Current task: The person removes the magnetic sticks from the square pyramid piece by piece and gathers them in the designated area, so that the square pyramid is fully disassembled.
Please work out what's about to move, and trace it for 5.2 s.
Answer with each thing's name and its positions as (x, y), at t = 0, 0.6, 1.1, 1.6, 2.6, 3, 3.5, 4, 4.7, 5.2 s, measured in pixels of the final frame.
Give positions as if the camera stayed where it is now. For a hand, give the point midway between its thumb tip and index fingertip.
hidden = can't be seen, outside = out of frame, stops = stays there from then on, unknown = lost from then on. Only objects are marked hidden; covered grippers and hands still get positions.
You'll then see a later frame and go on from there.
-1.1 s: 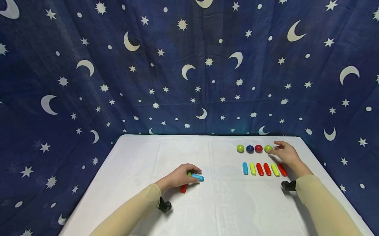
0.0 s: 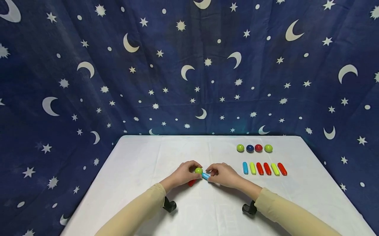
light blue magnetic stick: (206, 176) (207, 175) (210, 172) (251, 151) (290, 167) stops
left hand: (203, 173) (202, 173) (203, 173) (203, 173) (202, 173) (202, 173) (203, 173) (204, 174) (196, 177) (197, 178)
right hand: (208, 177) (208, 178) (211, 173) (253, 149) (292, 166) (291, 166) (295, 165) (266, 150) (204, 174) (203, 176)

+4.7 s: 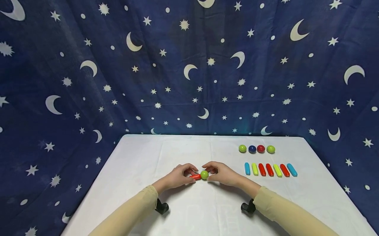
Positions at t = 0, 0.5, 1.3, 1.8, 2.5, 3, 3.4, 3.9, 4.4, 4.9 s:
green magnetic ball: (204, 175) (205, 175) (205, 176) (207, 173) (265, 141) (282, 142) (284, 147) (282, 149) stops
right hand: (206, 174) (205, 176) (205, 178) (207, 175) (266, 141) (285, 142) (288, 147) (286, 149) stops

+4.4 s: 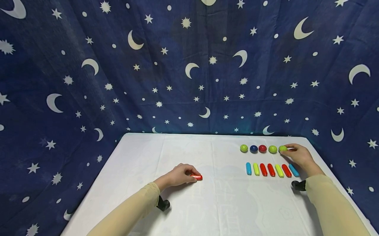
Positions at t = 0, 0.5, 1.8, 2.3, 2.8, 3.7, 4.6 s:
red magnetic stick: (197, 177) (197, 177) (197, 177) (197, 177) (198, 176) (234, 169) (242, 168)
left hand: (199, 180) (199, 179) (199, 180) (199, 180) (198, 179) (235, 172) (242, 170)
right hand: (288, 151) (287, 151) (289, 151) (294, 145) (273, 148) (262, 171) (263, 176)

